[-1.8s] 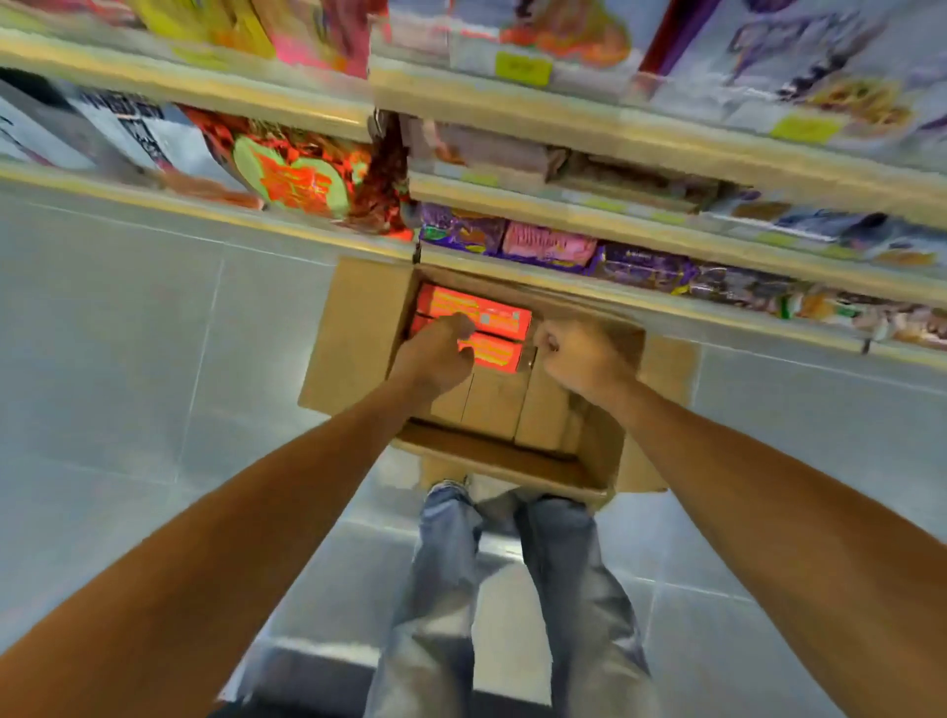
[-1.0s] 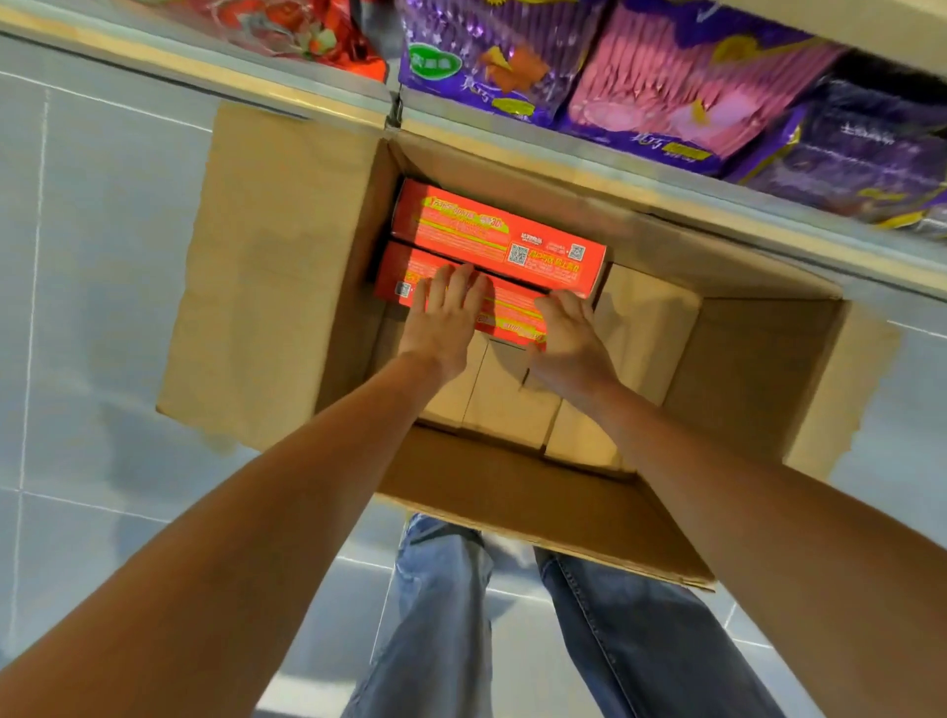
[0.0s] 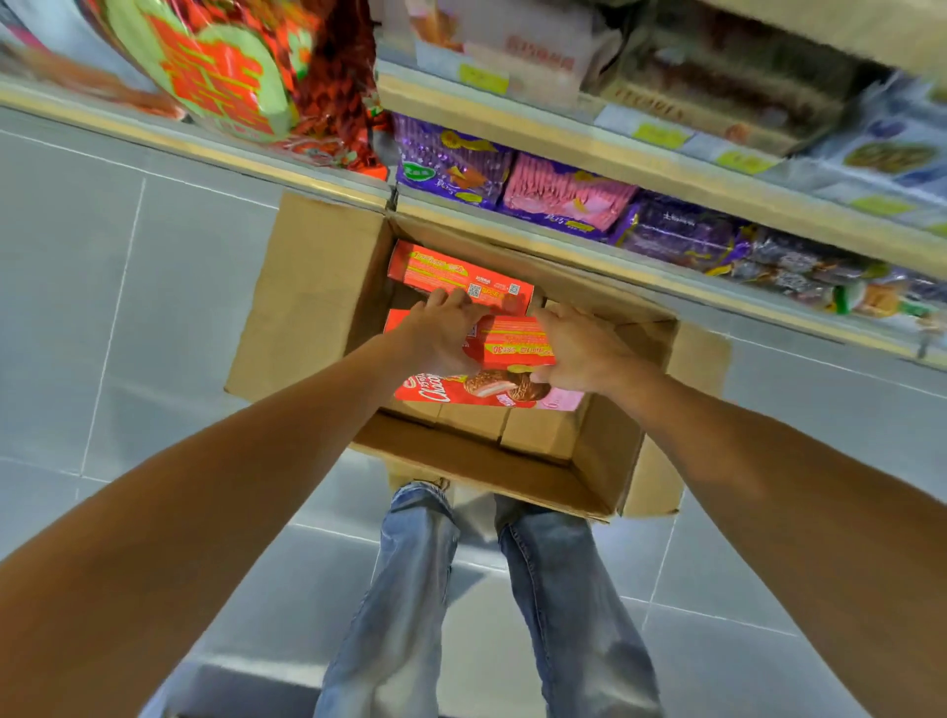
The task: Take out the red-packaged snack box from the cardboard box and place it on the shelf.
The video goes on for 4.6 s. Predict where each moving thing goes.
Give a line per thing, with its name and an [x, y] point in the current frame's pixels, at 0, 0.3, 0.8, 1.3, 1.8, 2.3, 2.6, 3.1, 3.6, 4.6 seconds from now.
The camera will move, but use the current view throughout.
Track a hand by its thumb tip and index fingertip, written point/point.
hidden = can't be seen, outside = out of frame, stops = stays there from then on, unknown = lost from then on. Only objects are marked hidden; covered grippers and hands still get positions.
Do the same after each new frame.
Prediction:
red and pink choco pie box: [481, 360] [522, 340] hidden hidden hidden hidden hidden hidden hidden hidden
left hand: [482, 367]/[492, 300] [538, 349]/[554, 241] unknown
right hand: [526, 374]/[528, 308] [581, 352]/[598, 277] unknown

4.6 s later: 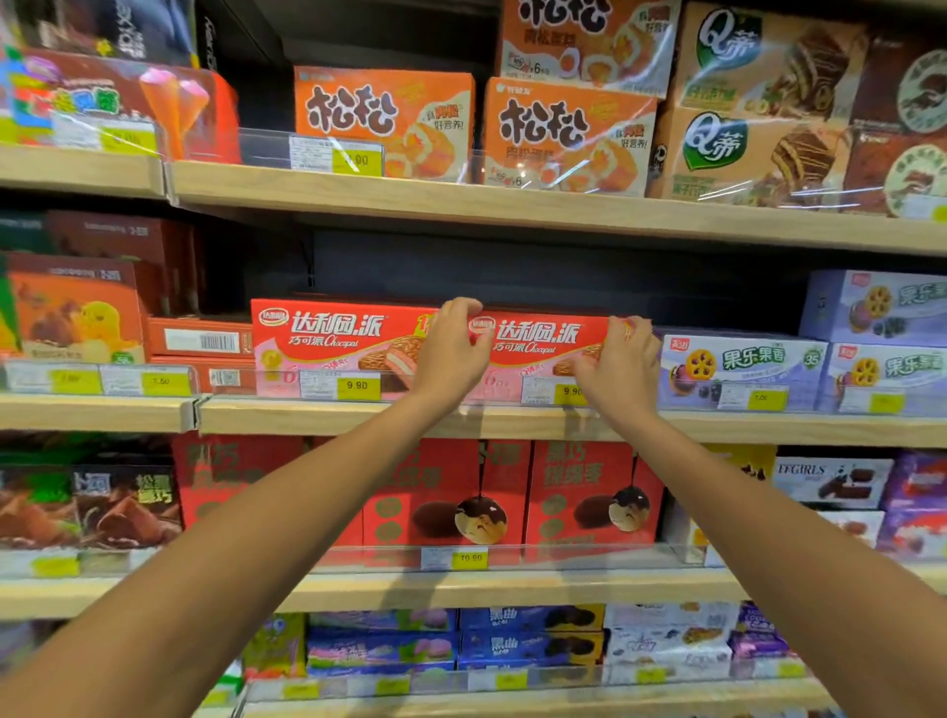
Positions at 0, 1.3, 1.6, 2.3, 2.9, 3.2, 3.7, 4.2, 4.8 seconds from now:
red and pink choco pie box: [539, 357] hidden hidden hidden hidden hidden hidden hidden [569, 376]
red and green choco pie box: outside outside outside outside outside outside outside outside [482, 486]
right hand: [581, 354]/[611, 326] outside outside outside outside outside outside outside/[463, 682] [526, 477]/[525, 403]

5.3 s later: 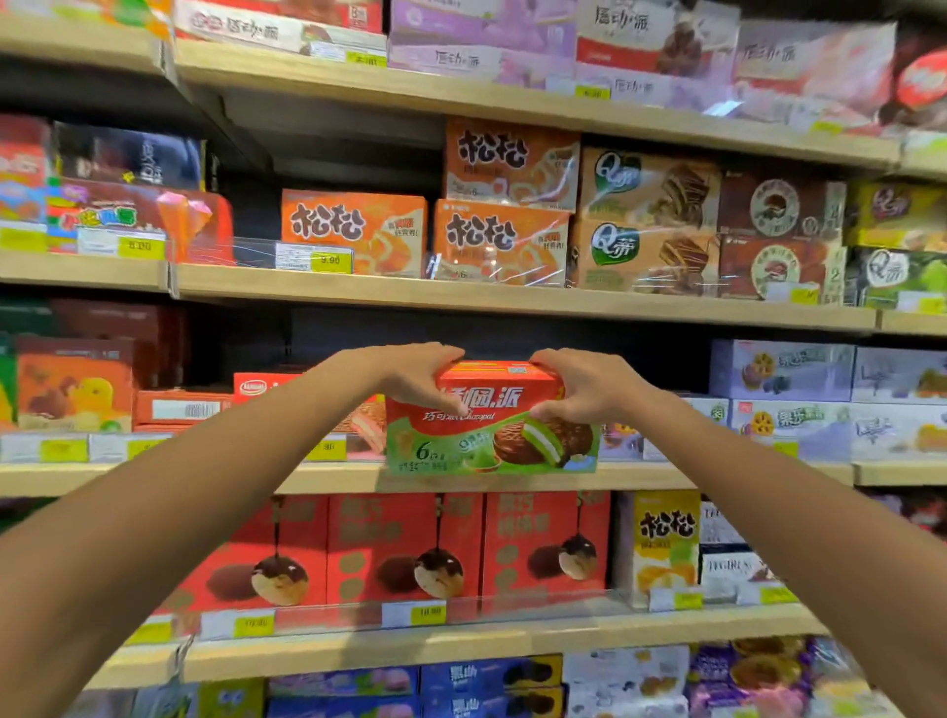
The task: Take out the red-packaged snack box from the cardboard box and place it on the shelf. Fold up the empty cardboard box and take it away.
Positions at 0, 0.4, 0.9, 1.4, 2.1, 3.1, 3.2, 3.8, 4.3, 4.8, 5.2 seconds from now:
red and green choco pie box: [493, 419] [512, 392] [513, 390] [504, 388] [497, 421] hidden hidden hidden hidden hidden hidden
left hand: [470, 411]/[464, 354] [487, 383]/[485, 331] [492, 373]/[491, 328] [478, 381]/[475, 329] [463, 400]/[459, 369] outside outside outside outside outside outside
right hand: [525, 409]/[528, 355] [544, 381]/[545, 335] [544, 375]/[548, 334] [532, 381]/[538, 334] [533, 408]/[540, 376] outside outside outside outside outside outside

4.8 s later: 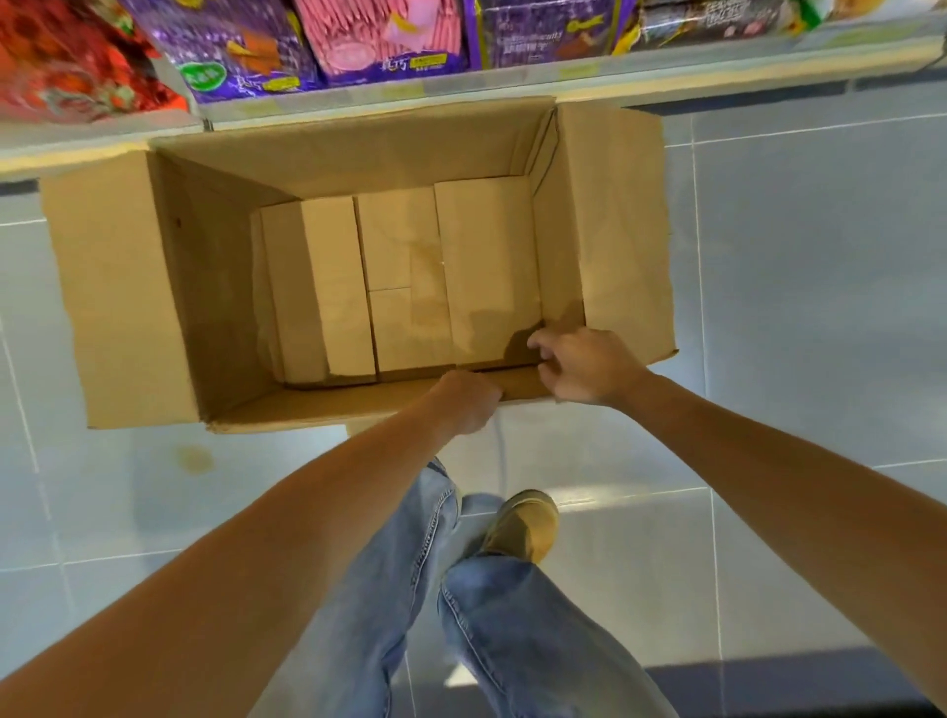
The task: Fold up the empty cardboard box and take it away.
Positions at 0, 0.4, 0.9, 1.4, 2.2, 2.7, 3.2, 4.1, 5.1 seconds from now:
open brown cardboard box: [385, 269] [396, 262] outside hidden hidden hidden hidden hidden outside
left hand: [492, 400]/[487, 399] [540, 374]/[528, 373] outside unknown
right hand: [540, 361]/[530, 346] [560, 374]/[567, 372] outside unknown

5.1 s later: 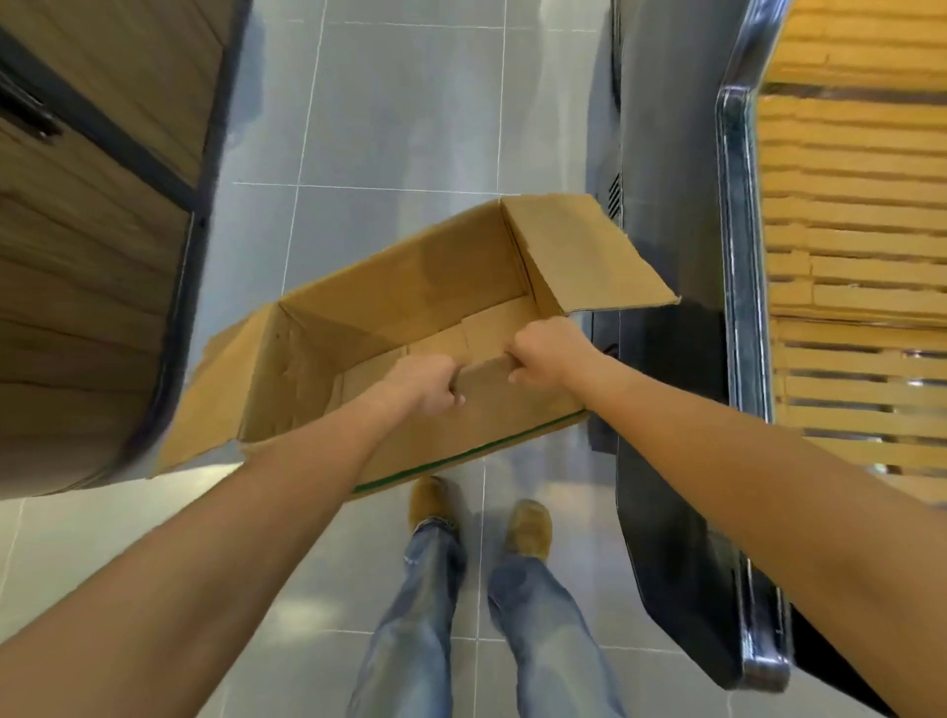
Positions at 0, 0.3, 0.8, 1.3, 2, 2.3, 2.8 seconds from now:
open brown cardboard box: [422, 343] [441, 329] [432, 339] [405, 334] [433, 313] [467, 312] [494, 321]
left hand: [463, 394]/[456, 382] [462, 384]/[457, 372] [465, 400]/[462, 393] [438, 400]/[449, 398] [458, 393]/[427, 394] [449, 390]/[429, 375] [445, 391]/[440, 365]
right hand: [506, 370]/[516, 359] [504, 360]/[511, 352] [529, 383]/[520, 380] [504, 396]/[501, 398] [499, 384]/[494, 378] [496, 403]/[498, 396] [488, 393]/[492, 389]

